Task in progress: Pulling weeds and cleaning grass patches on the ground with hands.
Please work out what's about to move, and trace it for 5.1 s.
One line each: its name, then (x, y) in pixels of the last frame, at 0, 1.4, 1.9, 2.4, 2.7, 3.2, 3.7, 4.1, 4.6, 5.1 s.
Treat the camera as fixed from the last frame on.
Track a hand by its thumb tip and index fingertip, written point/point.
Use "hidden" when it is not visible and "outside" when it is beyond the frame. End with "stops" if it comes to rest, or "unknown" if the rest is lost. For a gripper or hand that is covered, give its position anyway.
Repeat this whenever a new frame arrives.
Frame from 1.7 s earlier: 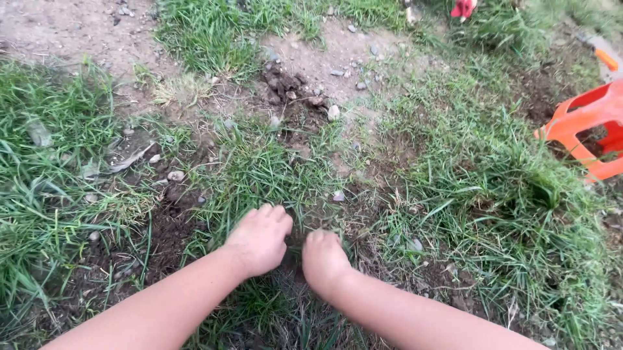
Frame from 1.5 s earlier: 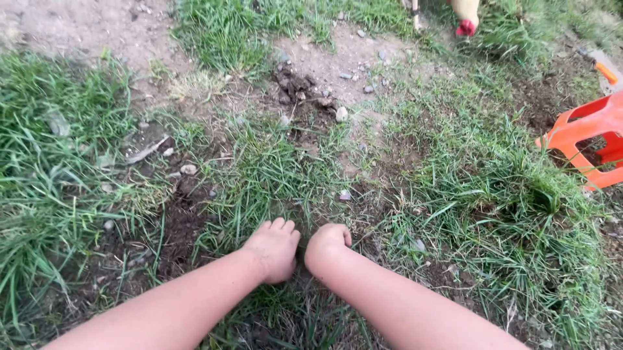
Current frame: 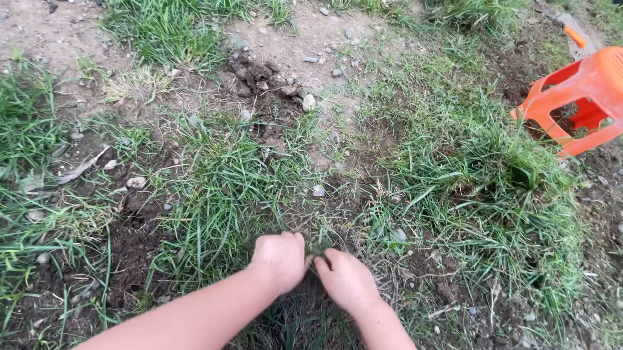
grass tuft with soil: (311, 253) (294, 258) (302, 249) (358, 227) (385, 211) (296, 248) (315, 243) hidden hidden hidden
left hand: (303, 262)/(286, 252) (285, 276)/(276, 261) (283, 271)/(285, 257) (341, 230)/(341, 220) (332, 201)/(335, 196) (262, 216)/(265, 202) (228, 214)/(210, 164) (254, 189)/(264, 164) (265, 134)/(272, 170) (202, 147)/(221, 168)
right hand: (316, 258)/(325, 268) (290, 264)/(303, 272) (297, 257)/(301, 271) (351, 224)/(354, 238) (387, 216)/(399, 217) (304, 218)/(309, 241) (353, 208)/(343, 229) (274, 186)/(278, 172) (284, 223)/(300, 201) (286, 220)/(306, 197)

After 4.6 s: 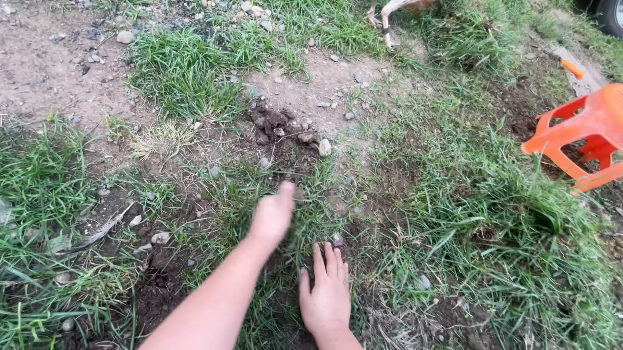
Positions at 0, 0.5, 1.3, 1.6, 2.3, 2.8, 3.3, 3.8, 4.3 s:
left hand: (284, 182)/(291, 216) (224, 198)/(242, 218) (238, 193)/(243, 216) (247, 195)/(250, 215) (284, 226)/(284, 235) (551, 219)/(526, 211) (592, 166)/(560, 139) (513, 225)/(510, 193) (444, 181)/(431, 149)
right hand: (304, 272)/(319, 247) (305, 268)/(325, 243) (326, 193)/(306, 217) (353, 225)/(332, 235) (359, 237)/(361, 252) (615, 203)/(603, 208) (592, 176)/(591, 162) (506, 228)/(515, 196) (492, 226)/(504, 198)

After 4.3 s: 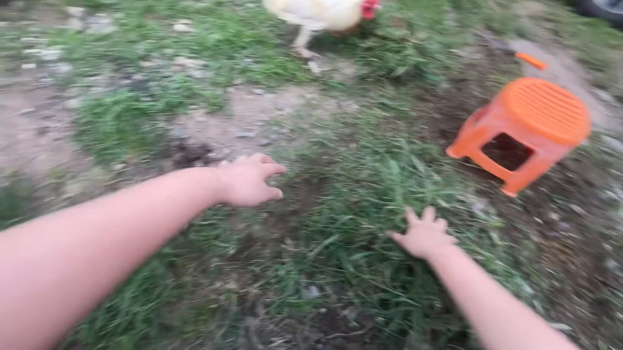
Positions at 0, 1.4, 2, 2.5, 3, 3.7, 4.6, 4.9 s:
grass clump with roots: hidden outside outside outside (162, 281) (129, 250) (125, 278) (166, 296)
left hand: (280, 198)/(283, 169) outside outside outside (54, 347)/(57, 334) (117, 266)/(103, 244) (117, 278)/(129, 256) (121, 280)/(129, 249)
right hand: (388, 234)/(407, 206) (161, 317)/(168, 335) outside/(97, 340) outside (152, 272)/(169, 274) (122, 260)/(143, 228) (135, 282)/(144, 278) (169, 304)/(171, 296)

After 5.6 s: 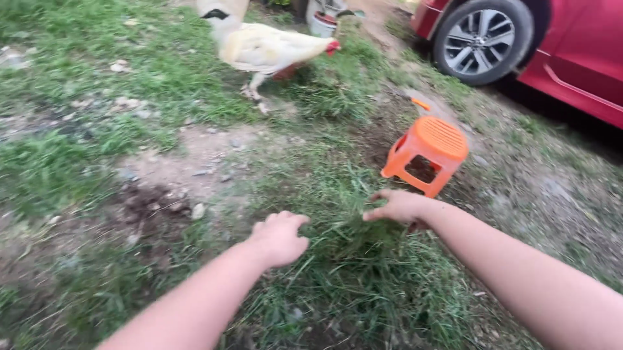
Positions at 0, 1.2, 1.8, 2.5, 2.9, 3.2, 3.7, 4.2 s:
handful of green grass: hidden outside outside (137, 349) (143, 348) outside (165, 308) (205, 276)
left hand: (303, 242)/(306, 220) outside outside outside outside outside outside/(65, 313) (116, 325)/(125, 272)
right hand: (367, 214)/(373, 195) outside/(56, 345) (121, 340)/(133, 342) outside outside outside (166, 318)/(179, 317) (194, 280)/(215, 272)

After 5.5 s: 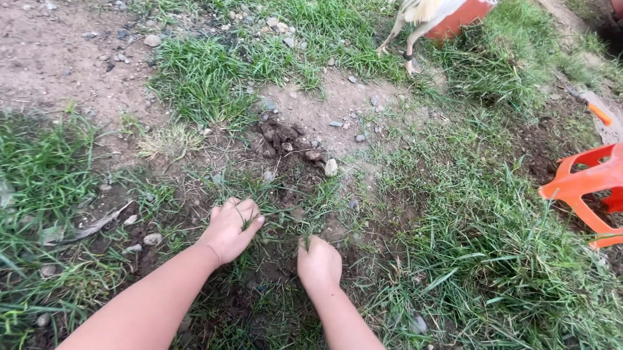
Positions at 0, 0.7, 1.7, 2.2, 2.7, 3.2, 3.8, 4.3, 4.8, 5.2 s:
handful of green grass: (307, 241) (303, 248) outside (606, 313) hidden hidden hidden hidden hidden hidden
small grass tuft with dry roots: hidden hidden hidden hidden hidden hidden (325, 308) (327, 303) (332, 296) (343, 311)
left hand: (261, 221)/(256, 225) (264, 223)/(262, 220) (567, 255)/(541, 234) outside/(606, 259) (567, 257)/(557, 231) (287, 300)/(284, 281) (224, 339)/(230, 322) outside/(258, 320) (332, 315)/(334, 275) (335, 339)/(329, 300)
right hand: (301, 241)/(307, 250) (305, 249)/(308, 257) outside/(614, 233) outside (573, 260)/(564, 247) outside/(502, 328) (340, 312)/(346, 314) (337, 302)/(348, 301) (340, 292)/(343, 293) (344, 309)/(345, 316)

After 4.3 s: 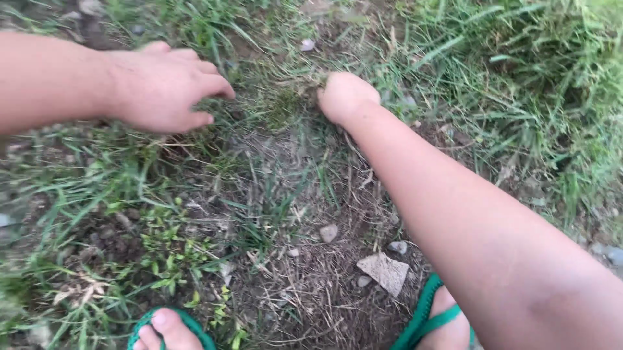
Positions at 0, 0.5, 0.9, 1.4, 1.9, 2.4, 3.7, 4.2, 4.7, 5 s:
small grass tuft with dry roots: (310, 95) (315, 89) (326, 101) (341, 98) (314, 91) (328, 91) hidden hidden hidden hidden
left hand: (208, 120)/(225, 93) (311, 99)/(313, 59) (313, 117)/(307, 81) (312, 110)/(296, 91) (287, 63)/(270, 68) (291, 71)/(274, 68) (327, 115)/(323, 89) (343, 100)/(316, 111) (333, 95)/(314, 119) (328, 94)/(313, 118)
right hand: (319, 91)/(333, 95) (322, 82)/(328, 87) (325, 96)/(329, 109) (333, 100)/(351, 88) (332, 56)/(326, 89) (366, 43)/(353, 72) (441, 100)/(401, 86) (419, 96)/(396, 86) (419, 92)/(396, 82) (410, 90)/(392, 82)

